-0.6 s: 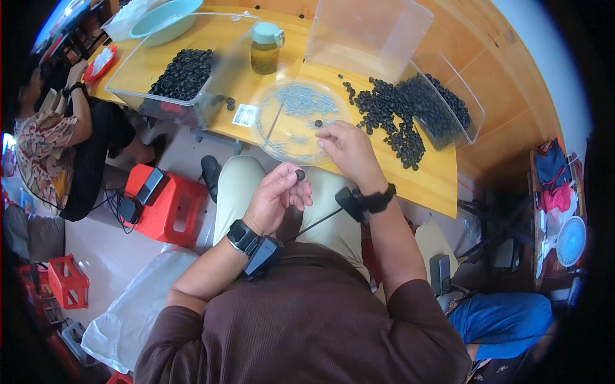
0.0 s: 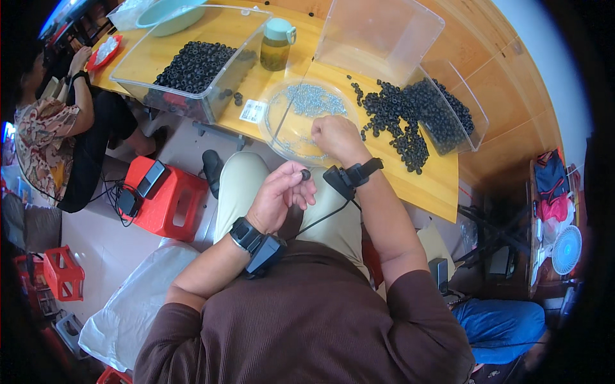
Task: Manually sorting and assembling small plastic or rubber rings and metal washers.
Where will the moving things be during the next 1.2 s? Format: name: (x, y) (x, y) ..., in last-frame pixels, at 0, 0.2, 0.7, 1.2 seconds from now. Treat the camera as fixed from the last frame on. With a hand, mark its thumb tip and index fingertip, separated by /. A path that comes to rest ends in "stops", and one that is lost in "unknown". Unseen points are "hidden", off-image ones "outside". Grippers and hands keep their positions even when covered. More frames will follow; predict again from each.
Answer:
small black ring: (306, 174) (306, 176) (306, 174) (286, 159)
left hand: (297, 172)/(306, 176) (299, 175)/(306, 178) (300, 172)/(307, 176) (279, 158)/(288, 161)
right hand: (318, 136)/(318, 135) (323, 140)/(318, 139) (329, 137)/(324, 128) (333, 131)/(329, 125)

